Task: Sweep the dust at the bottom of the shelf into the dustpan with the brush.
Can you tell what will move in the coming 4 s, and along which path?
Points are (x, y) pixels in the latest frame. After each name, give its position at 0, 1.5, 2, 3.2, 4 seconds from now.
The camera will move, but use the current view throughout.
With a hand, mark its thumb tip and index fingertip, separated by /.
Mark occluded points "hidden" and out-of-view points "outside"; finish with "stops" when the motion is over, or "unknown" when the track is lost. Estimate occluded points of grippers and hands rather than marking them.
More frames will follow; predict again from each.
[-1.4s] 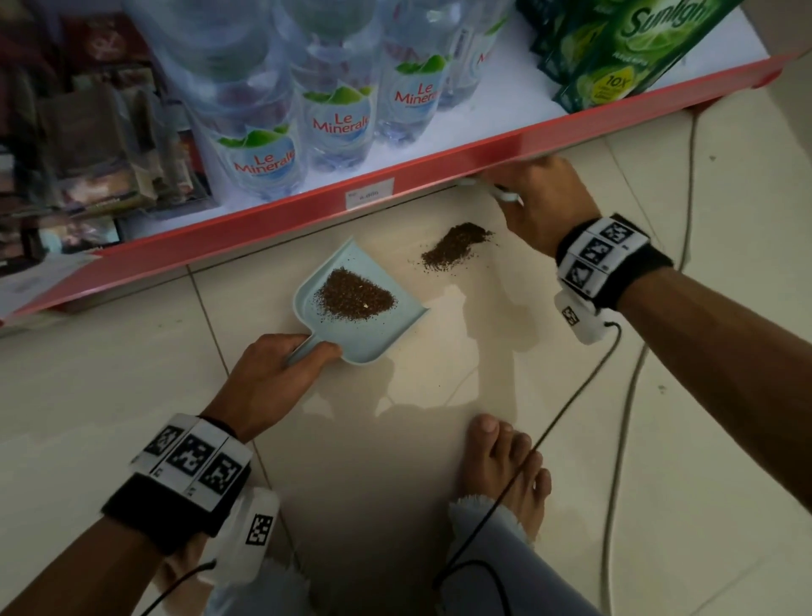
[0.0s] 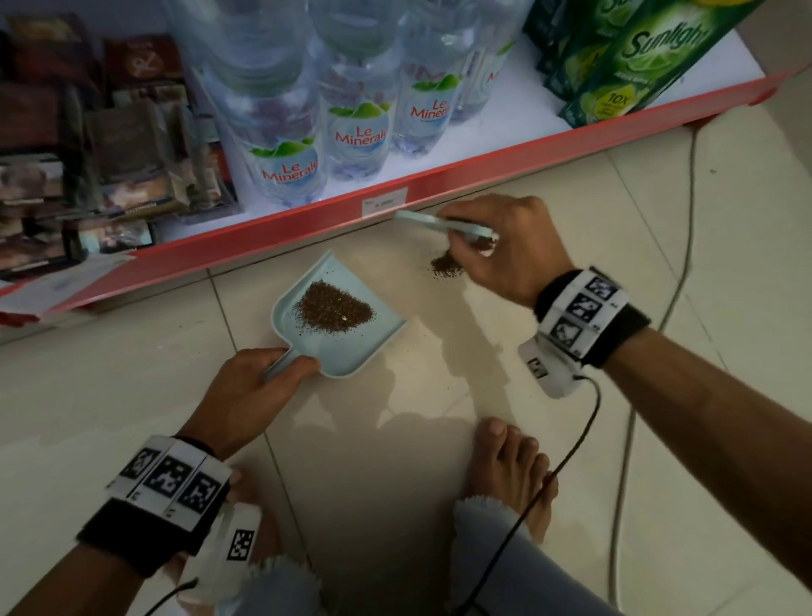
light blue dustpan: (335, 318) (297, 335) (353, 321) (433, 287) (432, 289)
light blue hand brush: (438, 224) (405, 337) (453, 240) (520, 224) (539, 209)
left hand: (315, 354)/(296, 392) (263, 371)/(238, 406) (318, 356)/(294, 390) (408, 315)/(371, 333) (407, 316)/(370, 334)
right hand: (455, 233)/(436, 217) (400, 330)/(402, 327) (462, 224)/(471, 231) (532, 229)/(525, 236) (544, 202)/(529, 196)

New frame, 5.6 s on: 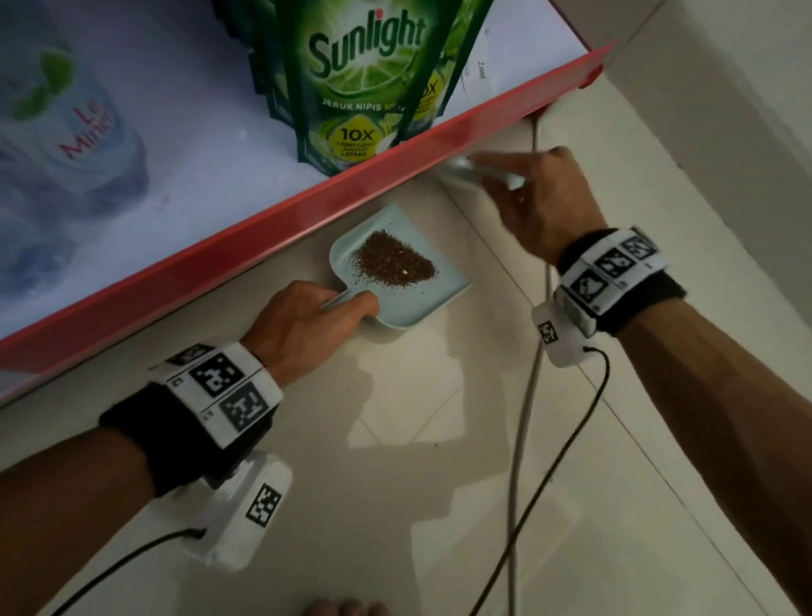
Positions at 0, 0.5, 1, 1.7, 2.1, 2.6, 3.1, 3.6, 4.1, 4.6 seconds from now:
light blue dustpan: (398, 268) (359, 294) (334, 316) (275, 360) (232, 379) (222, 418) (171, 448) (129, 464) (97, 500) (106, 493)
light blue hand brush: (477, 171) (413, 209) (409, 240) (386, 218) (362, 224) (426, 207) (451, 230) (379, 236) (298, 297) (235, 372)
left hand: (377, 299)/(345, 326) (333, 339)/(292, 370) (308, 360)/(265, 398) (244, 414)/(194, 448) (198, 437)/(147, 479) (183, 485)/(132, 520) (124, 529)/(84, 562) (83, 548)/(37, 589) (50, 587)/outside (59, 581)/outside
right hand: (488, 170)/(465, 156) (431, 202)/(405, 189) (436, 251)/(417, 239) (397, 219)/(367, 200) (359, 223)/(344, 215) (446, 230)/(427, 206) (469, 246)/(455, 234) (400, 261)/(388, 244) (322, 295)/(291, 277) (276, 380)/(242, 374)

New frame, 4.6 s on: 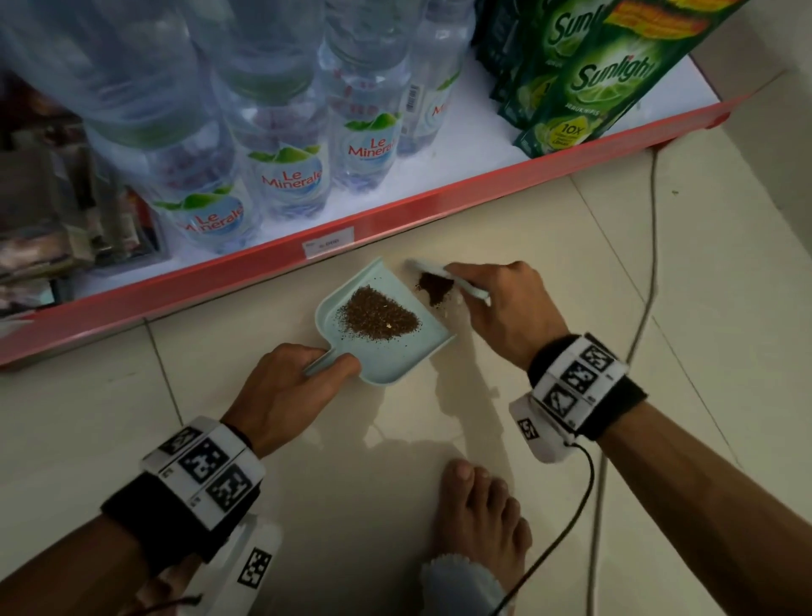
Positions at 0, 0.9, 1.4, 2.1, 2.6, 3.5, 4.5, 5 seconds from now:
light blue dustpan: (381, 323) (358, 338) (360, 338) (386, 332) (400, 330) (401, 330) (400, 331) (374, 351)
light blue hand brush: (444, 277) (462, 229) (468, 274) (463, 262) (440, 294) (432, 304) (432, 312) (406, 258)
left hand: (355, 364)/(322, 388) (334, 381)/(299, 409) (334, 379)/(303, 406) (373, 363)/(340, 395) (390, 359)/(363, 387) (390, 357)/(377, 382) (389, 360)/(372, 390) (360, 386)/(335, 417)
right hand: (473, 286)/(446, 280) (476, 237)/(450, 220) (481, 275)/(465, 260) (465, 270)/(462, 260) (461, 298)/(451, 289) (444, 299)/(439, 300) (448, 299)/(440, 299) (435, 279)/(415, 268)

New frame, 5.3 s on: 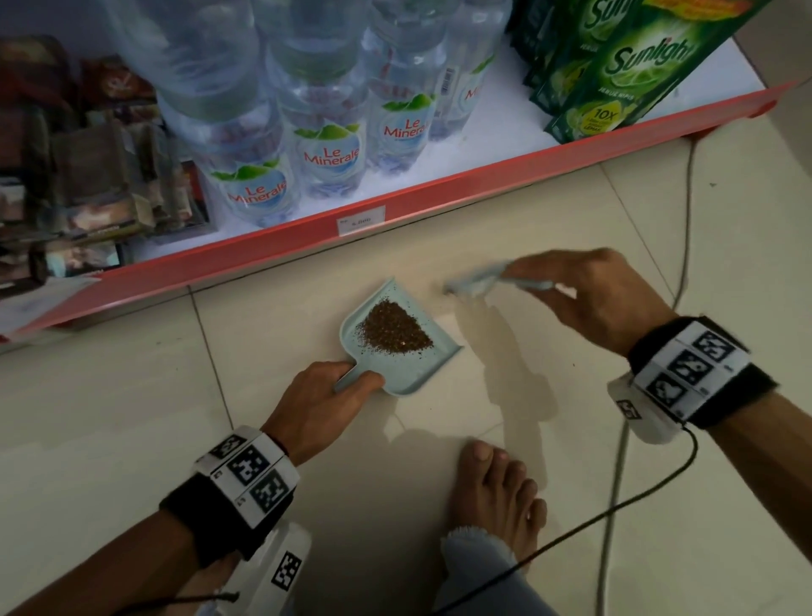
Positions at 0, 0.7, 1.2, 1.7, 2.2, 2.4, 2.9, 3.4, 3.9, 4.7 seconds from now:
light blue dustpan: (396, 338) (395, 334) (386, 330) (368, 333) (362, 336) (367, 338) (365, 341) (372, 340) (373, 335) (393, 336)
light blue hand brush: (486, 279) (512, 235) (510, 212) (457, 248) (427, 262) (461, 266) (422, 282) (535, 218) (484, 254) (513, 252)
left hand: (379, 372)/(354, 400) (376, 368)/(353, 396) (368, 364)/(345, 394) (351, 371)/(325, 403) (343, 374)/(316, 409) (348, 376)/(321, 408) (344, 380)/(318, 413) (350, 377)/(324, 409) (351, 372)/(323, 403) (371, 372)/(344, 402)
right hand: (527, 278)/(510, 265) (538, 240)/(525, 236) (527, 219)/(518, 209) (491, 243)/(473, 237) (457, 268)/(440, 262) (485, 269)/(468, 259) (439, 271)/(438, 262) (543, 213)/(539, 209) (501, 258)/(481, 249) (526, 255)/(513, 241)

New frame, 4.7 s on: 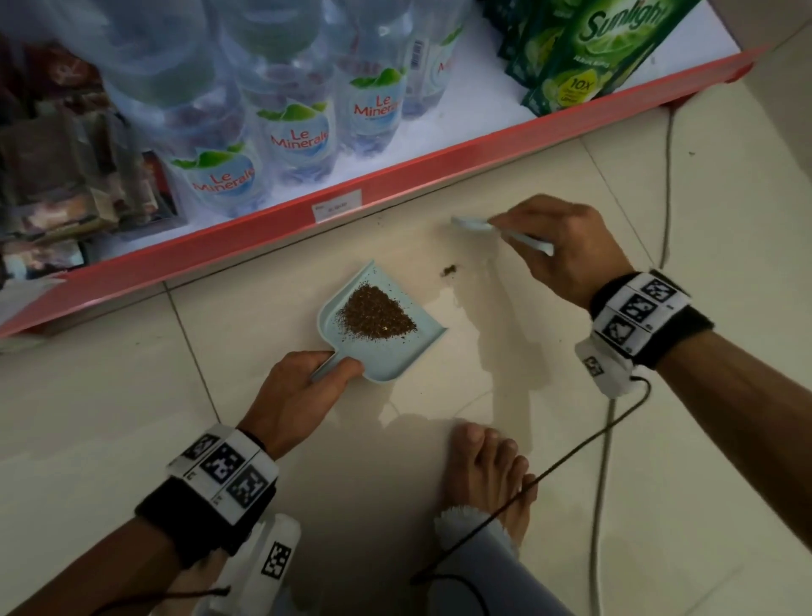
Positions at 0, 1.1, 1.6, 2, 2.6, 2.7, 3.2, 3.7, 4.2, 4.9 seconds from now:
light blue dustpan: (378, 323) (415, 307) (410, 311) (406, 314) (400, 319) (399, 320) (394, 323) (386, 325) (372, 315) (371, 316)
light blue hand brush: (495, 231) (482, 256) (473, 261) (460, 265) (455, 265) (442, 286) (445, 263) (417, 228) (419, 276) (418, 259)
left hand: (358, 360)/(332, 391) (405, 337)/(390, 364) (398, 341)/(380, 366) (394, 344)/(376, 369) (388, 349)/(366, 373) (386, 349)/(364, 373) (382, 354)/(362, 379) (375, 353)/(362, 379) (359, 345)/(346, 372) (359, 345)/(345, 374)
right hand: (508, 234)/(494, 220) (493, 258)/(479, 251) (481, 262)/(467, 256) (469, 270)/(456, 266) (464, 269)/(452, 263) (448, 287)/(438, 285) (454, 267)/(444, 258) (429, 232)/(416, 219) (439, 277)/(413, 267) (426, 263)/(416, 259)

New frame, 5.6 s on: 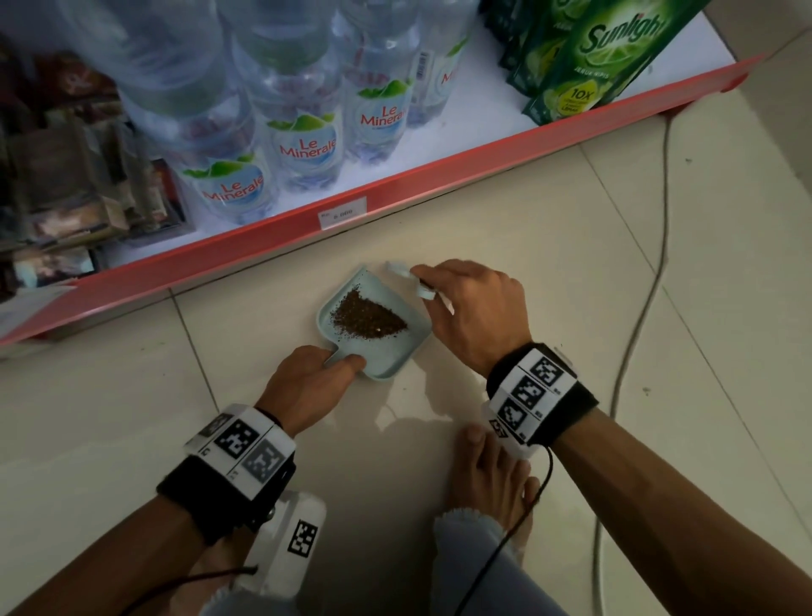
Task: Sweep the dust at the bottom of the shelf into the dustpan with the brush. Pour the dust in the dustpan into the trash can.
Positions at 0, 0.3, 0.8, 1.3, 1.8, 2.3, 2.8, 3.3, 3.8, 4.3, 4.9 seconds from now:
light blue dustpan: (372, 324) (371, 323) (363, 316) (356, 316) (162, 402) outside outside hidden hidden hidden hidden
light blue hand brush: (410, 278) (433, 238) (403, 271) (400, 279) (78, 370) hidden hidden hidden hidden hidden hidden
left hand: (359, 350)/(346, 379) (358, 349)/(346, 380) (350, 346)/(336, 376) (341, 349)/(323, 381) (169, 450)/(141, 516) outside outside unknown
right hand: (423, 287)/(408, 273) (436, 237)/(427, 226) (418, 275)/(400, 266) (406, 280)/(396, 271) (56, 357)/(142, 372) unknown

